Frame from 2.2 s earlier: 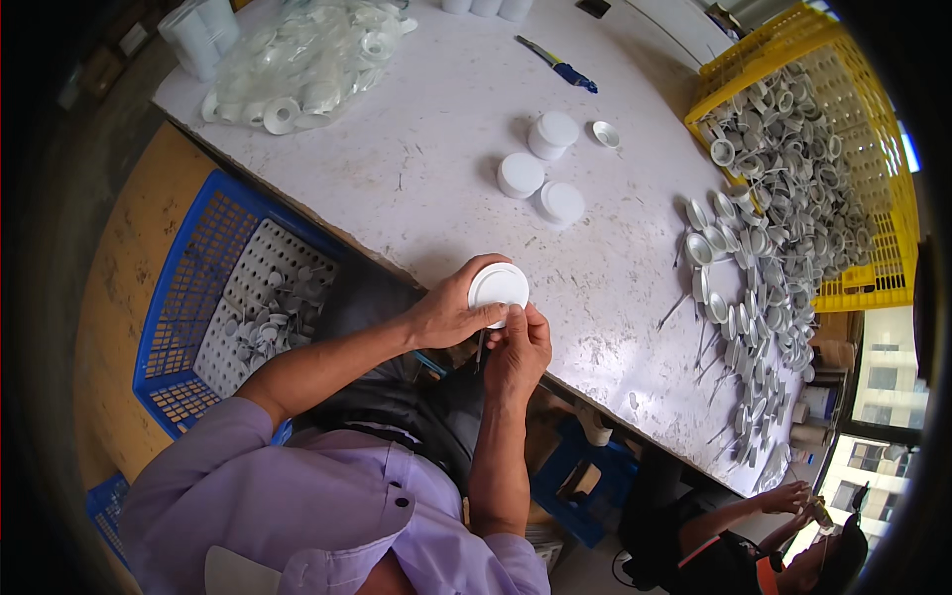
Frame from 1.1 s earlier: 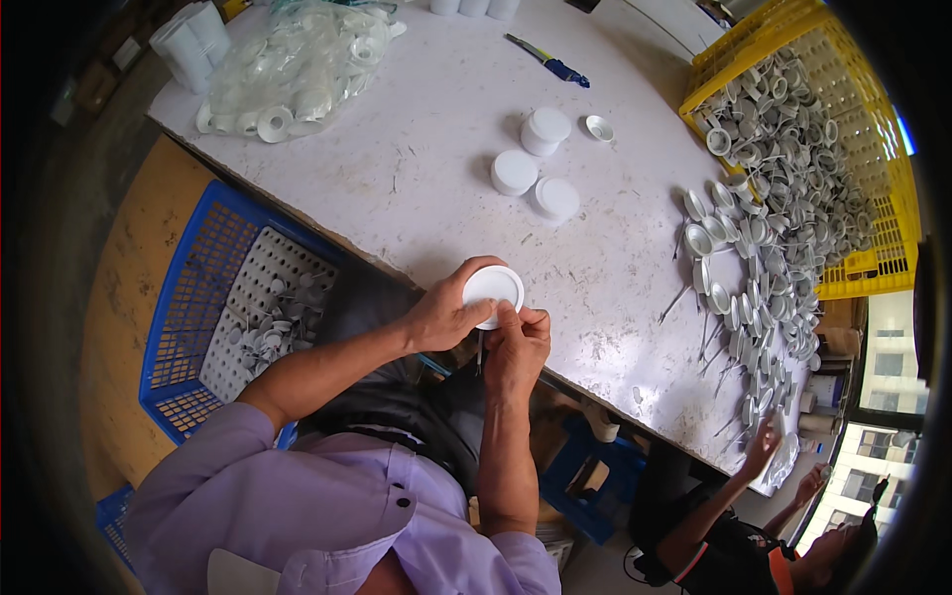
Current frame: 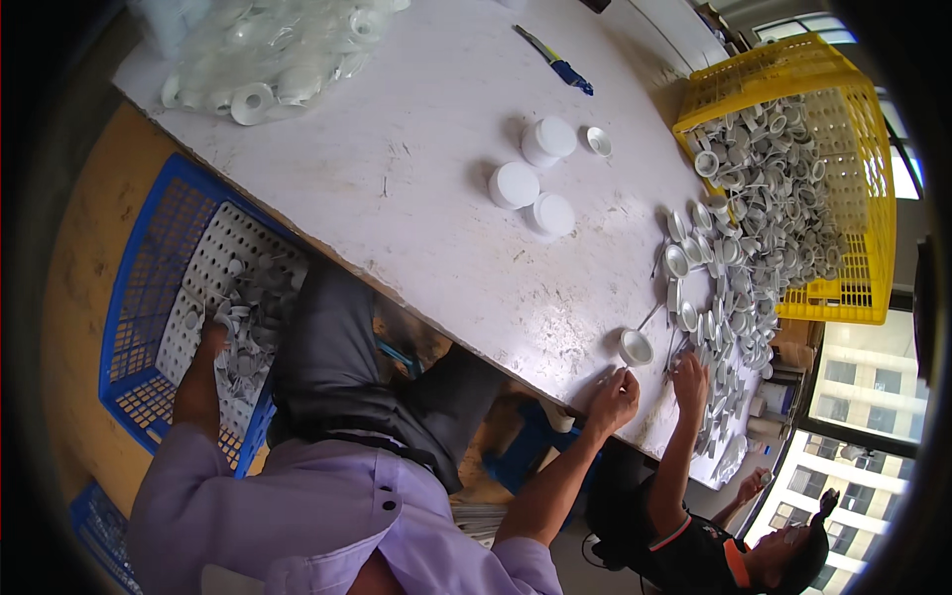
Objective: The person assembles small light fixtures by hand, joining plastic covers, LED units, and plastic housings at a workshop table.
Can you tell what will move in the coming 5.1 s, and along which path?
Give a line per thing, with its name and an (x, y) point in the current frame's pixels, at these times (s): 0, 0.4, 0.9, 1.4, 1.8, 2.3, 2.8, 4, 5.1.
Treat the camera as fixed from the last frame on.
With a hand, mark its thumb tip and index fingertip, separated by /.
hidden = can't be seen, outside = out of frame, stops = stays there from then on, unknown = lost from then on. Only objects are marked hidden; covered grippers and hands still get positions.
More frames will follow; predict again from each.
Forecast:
white round LED housing with wire: (635, 347) (571, 299) (442, 279) (432, 303) (444, 305) (487, 283) (502, 307) (495, 302) (306, 260)
white plastic cover disc: hidden hidden hidden (552, 210) (584, 228) (540, 306) (512, 314) (493, 300) (306, 258)
left hand: (225, 321)/(223, 310) (291, 324)/(292, 310) (452, 326)/(439, 244) (440, 344)/(428, 268) (457, 353)/(448, 271) (491, 320)/(485, 252) (506, 351)/(512, 277) (500, 311)/(501, 272) (315, 277)/(311, 224)
right hand: (621, 372)/(624, 373) (558, 337)/(551, 331) (505, 296)/(507, 284) (571, 217)/(572, 234) (591, 236)/(585, 243) (553, 315)/(546, 319) (524, 325)/(520, 309) (511, 310)/(510, 307) (558, 266)/(556, 267)

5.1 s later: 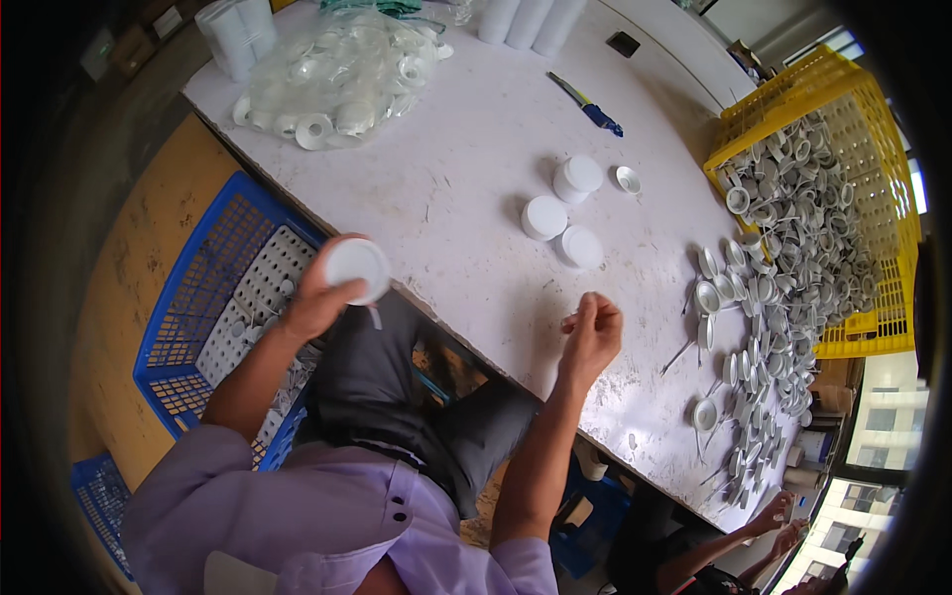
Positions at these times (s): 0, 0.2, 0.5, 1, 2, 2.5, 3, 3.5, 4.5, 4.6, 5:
white round LED housing with wire: (357, 271) (275, 279) hidden hidden hidden hidden hidden hidden hidden hidden hidden
white plastic cover disc: (357, 271) (275, 279) hidden hidden hidden hidden hidden hidden hidden hidden hidden
white plastic cover disc: hidden hidden (589, 261) (579, 309) (596, 394) (666, 434) (665, 435) (626, 420) (564, 366) (563, 366) (558, 358)
white round LED housing with wire: hidden hidden hidden (666, 392) (666, 392) (665, 391) (655, 379) (588, 366) (562, 363) (561, 363) (557, 357)
left hand: (363, 287)/(365, 242) (281, 293)/(277, 261) (273, 342)/(269, 324) (361, 324)/(365, 327) (596, 395)/(582, 399) (649, 412)/(654, 363) (644, 408)/(660, 353) (574, 395)/(600, 326) (552, 397)/(572, 336) (550, 395)/(570, 335) (554, 381)/(568, 334)
right hand: (588, 297)/(587, 300) (604, 263)/(612, 270) (607, 265)/(605, 274) (590, 321)/(583, 308) (605, 407)/(602, 403) (672, 450)/(668, 449) (666, 450)/(664, 447) (614, 441)/(623, 439) (578, 381)/(579, 370) (576, 379)/(577, 369) (570, 372)/(572, 370)

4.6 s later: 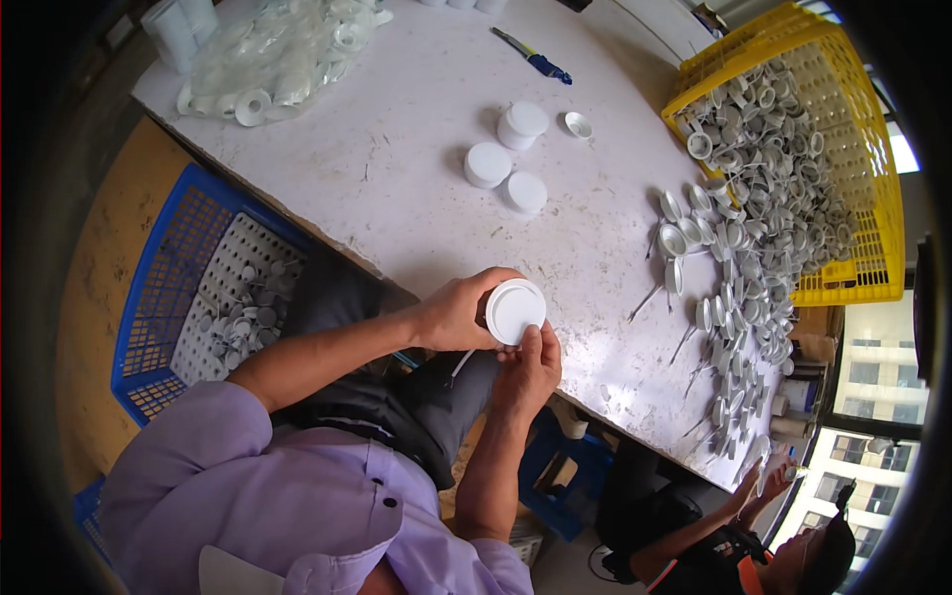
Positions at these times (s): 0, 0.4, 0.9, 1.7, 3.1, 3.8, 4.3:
white plastic cover disc: (519, 315) (512, 307) (507, 304) (499, 306) hidden hidden hidden
white plastic cover disc: hidden hidden hidden hidden (556, 211) (507, 304) (505, 314)
left hand: (507, 346)/(522, 281) (509, 330)/(521, 281) (505, 317)/(514, 276) (498, 314)/(511, 282) (249, 336)/(243, 332) (511, 315)/(505, 306) (490, 317)/(496, 324)
right hand: (534, 328)/(535, 318) (527, 321)/(530, 319) (522, 319)/(525, 316) (513, 321)/(520, 322) (563, 210)/(570, 215) (517, 323)/(517, 321) (525, 327)/(519, 326)

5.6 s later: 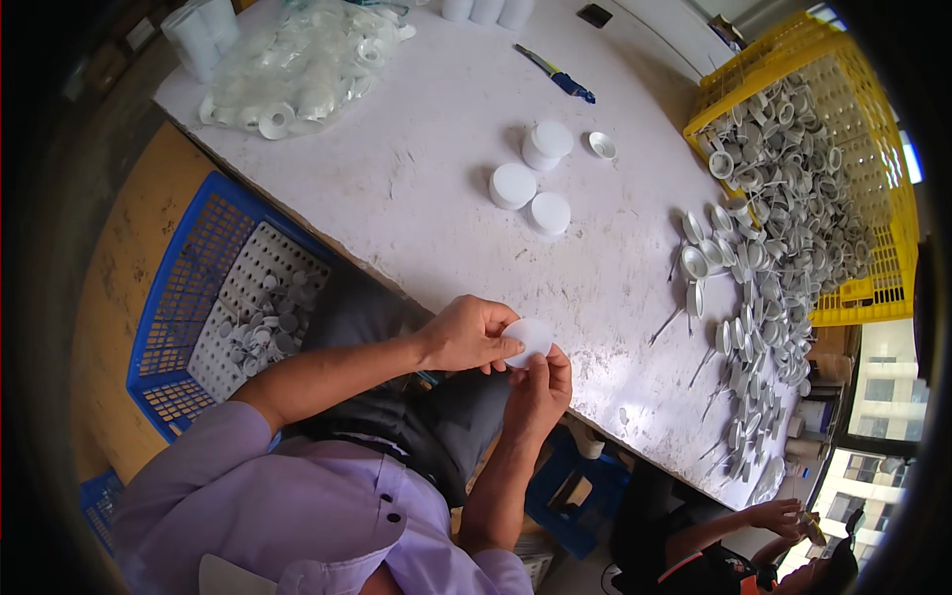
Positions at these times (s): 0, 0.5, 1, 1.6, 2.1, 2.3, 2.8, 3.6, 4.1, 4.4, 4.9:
white plastic cover disc: (527, 341) (534, 348) (572, 359) (582, 373) (585, 392) (612, 415) (648, 405) (573, 353) (565, 346) (561, 341) (558, 337)
white round LED housing with wire: hidden hidden hidden hidden (654, 359) (654, 359) (639, 355) (578, 356) (570, 350) (567, 345) (565, 342)
stack of white cover discs: (513, 186) (513, 186) (513, 186) (515, 193) (531, 227) stops
left hand: (519, 341)/(521, 342) (509, 342)/(524, 337) (494, 175)/(489, 165) (528, 177)/(514, 167) (557, 215)/(548, 195) (594, 352)/(595, 320) (620, 374)/(628, 319) (562, 390)/(585, 326) (565, 353)/(576, 320) (559, 348)/(573, 319) (556, 344)/(571, 315)
right hand: (540, 354)/(543, 348) (548, 358)/(548, 355) (587, 371)/(584, 370) (595, 387)/(590, 386) (597, 406)/(595, 404) (620, 428)/(622, 424) (653, 418)/(657, 411) (590, 368)/(589, 361) (580, 361)/(581, 359) (576, 356)/(578, 356) (572, 353)/(576, 353)

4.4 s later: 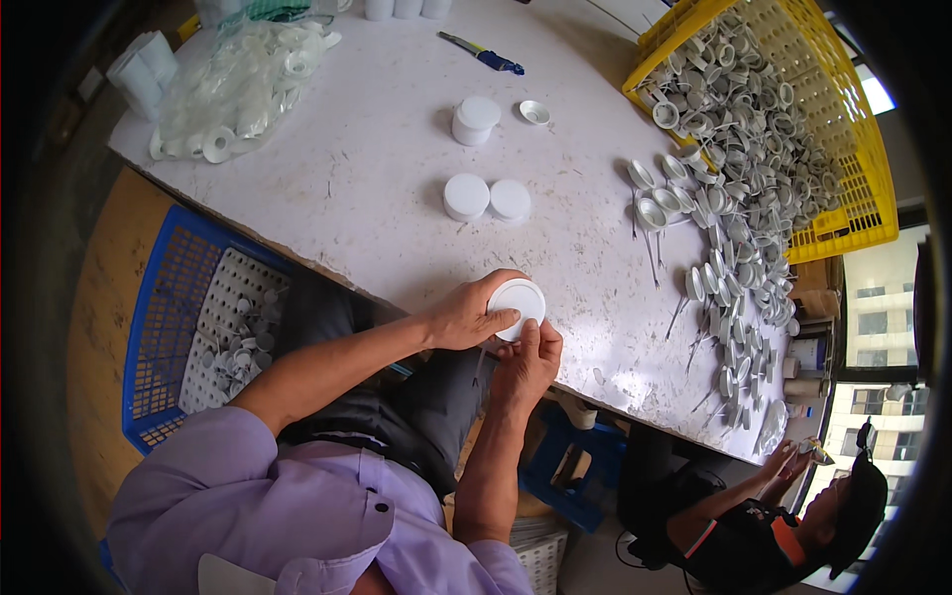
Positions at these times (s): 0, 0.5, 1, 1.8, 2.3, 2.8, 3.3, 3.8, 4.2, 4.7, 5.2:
white plastic cover disc: (516, 308) (512, 305) (503, 303) (225, 296) hidden hidden hidden hidden hidden hidden hidden
white round LED housing with wire: (516, 308) (512, 305) (504, 303) (221, 294) hidden hidden hidden hidden hidden hidden hidden
white plastic cover disc: hidden hidden hidden hidden (477, 196) (498, 252) (476, 301) (496, 328) (583, 347) (627, 366) (584, 328)
white round LED housing with wire: hidden hidden hidden hidden hidden hidden hidden (619, 304) (619, 304) (628, 298) (577, 309)
left hand: (514, 315)/(525, 284) (509, 311)/(521, 280) (502, 308)/(511, 279) (221, 296)/(217, 282) (237, 349)/(234, 336) (385, 300)/(393, 288) (467, 300)/(470, 302) (470, 330)/(490, 321) (530, 346)/(546, 328) (623, 322)/(613, 272) (560, 342)/(579, 285)
right hand: (534, 321)/(538, 321) (529, 319)/(535, 319) (519, 314)/(526, 320) (532, 225)/(539, 229) (480, 197)/(507, 204) (504, 255)/(495, 246) (493, 313)/(489, 312) (522, 335)/(511, 332) (589, 360)/(587, 363) (635, 380)/(636, 374) (597, 340)/(596, 334)

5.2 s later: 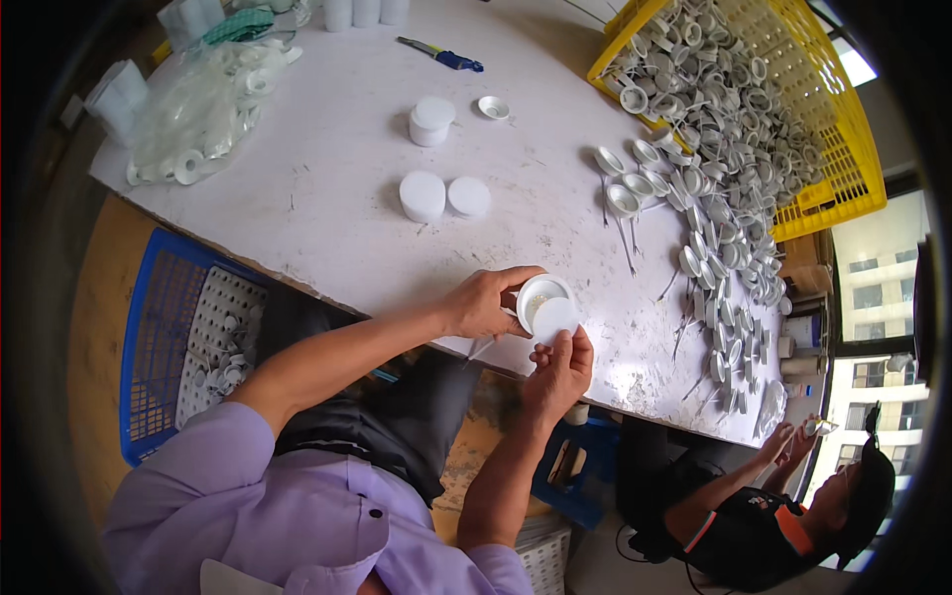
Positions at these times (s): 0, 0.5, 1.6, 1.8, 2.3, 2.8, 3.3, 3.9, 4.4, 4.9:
white plastic cover disc: (555, 321) (509, 296) (487, 292) (474, 286) (288, 272) (218, 365) hidden hidden hidden hidden
white round LED housing with wire: (544, 302) (505, 295) (487, 292) (473, 286) (284, 271) (217, 365) hidden hidden hidden hidden
white plastic cover disc: hidden hidden hidden hidden hidden (439, 197) (456, 233) (444, 300) (459, 319) (465, 315)
left hand: (529, 337)/(545, 277) (499, 327)/(515, 272) (484, 294)/(491, 262) (469, 287)/(479, 258) (290, 291)/(295, 243) (216, 367)/(210, 355) (289, 331)/(295, 326) (435, 299)/(439, 303) (430, 316)/(448, 310) (448, 313)/(450, 313)
right hand: (569, 332)/(569, 326) (527, 314)/(526, 310) (503, 303)/(510, 308) (489, 295)/(497, 303) (445, 252)/(453, 255) (444, 198)/(469, 206) (467, 236)/(460, 240) (458, 309)/(451, 305) (485, 323)/(476, 310) (483, 330)/(479, 321)

